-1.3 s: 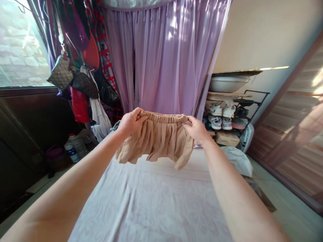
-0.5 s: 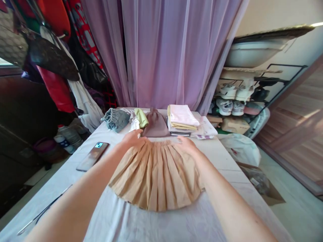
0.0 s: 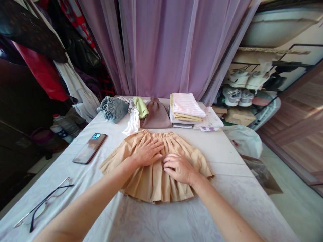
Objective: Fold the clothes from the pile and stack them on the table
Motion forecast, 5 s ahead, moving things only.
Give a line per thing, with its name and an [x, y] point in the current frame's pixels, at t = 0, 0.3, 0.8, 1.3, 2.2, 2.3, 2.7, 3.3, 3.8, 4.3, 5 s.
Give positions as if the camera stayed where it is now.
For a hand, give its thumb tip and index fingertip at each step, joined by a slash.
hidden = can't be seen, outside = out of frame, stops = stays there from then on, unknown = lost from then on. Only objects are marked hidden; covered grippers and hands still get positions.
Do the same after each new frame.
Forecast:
tan pleated skirt: [156, 167] [157, 166] [156, 162] stops
left hand: [162, 156]/[164, 147] [168, 166]/[168, 151] [179, 177]/[179, 162] [179, 169]/[182, 165] [192, 171]/[194, 172] [196, 176]/[197, 177] [192, 178]/[198, 174] [187, 163]/[191, 160] [185, 161]/[188, 160] [177, 157]/[178, 158] [195, 174]/[197, 163]
right hand: [165, 169]/[163, 172] [179, 171]/[176, 176] [207, 166]/[204, 172] [208, 175]/[202, 174] [212, 176]/[210, 178] [207, 179]/[207, 180] [210, 176]/[208, 180] [207, 180]/[202, 183] [202, 180]/[200, 184] [197, 191]/[196, 196] [203, 185]/[209, 194]

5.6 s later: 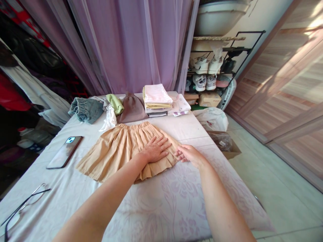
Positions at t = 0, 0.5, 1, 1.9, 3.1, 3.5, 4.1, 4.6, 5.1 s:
left hand: [168, 153]/[171, 144] [159, 157]/[162, 150] [147, 151]/[151, 146] [144, 173]/[147, 165] [148, 174]/[152, 172] [138, 170]/[142, 165] [140, 171]/[138, 167] [141, 175]/[143, 168] [132, 173]/[135, 172]
right hand: [174, 147]/[177, 151] [186, 147]/[184, 145] [178, 151]/[176, 152] [152, 171]/[153, 174] [163, 169]/[161, 173] [159, 173]/[157, 172] [158, 174]/[160, 175] [154, 173]/[154, 176] [156, 173]/[157, 177]

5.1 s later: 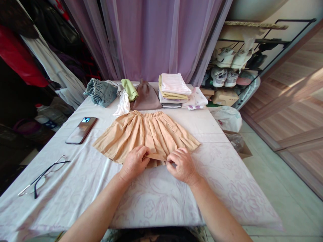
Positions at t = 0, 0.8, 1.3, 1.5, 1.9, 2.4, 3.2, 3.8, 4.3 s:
left hand: [145, 157]/[149, 157] [152, 163]/[157, 162] [139, 155]/[145, 155] [134, 157]/[137, 156] [139, 166]/[140, 161] [141, 162]/[142, 162] [127, 163]/[131, 159] [131, 161]/[133, 160] [135, 162]/[135, 163]
right hand: [169, 161]/[170, 164] [166, 163]/[163, 158] [165, 160]/[160, 157] [160, 163]/[158, 164] [156, 162]/[156, 163] [150, 165]/[150, 165] [155, 159]/[148, 162] [147, 161]/[143, 161] [141, 158]/[138, 159]

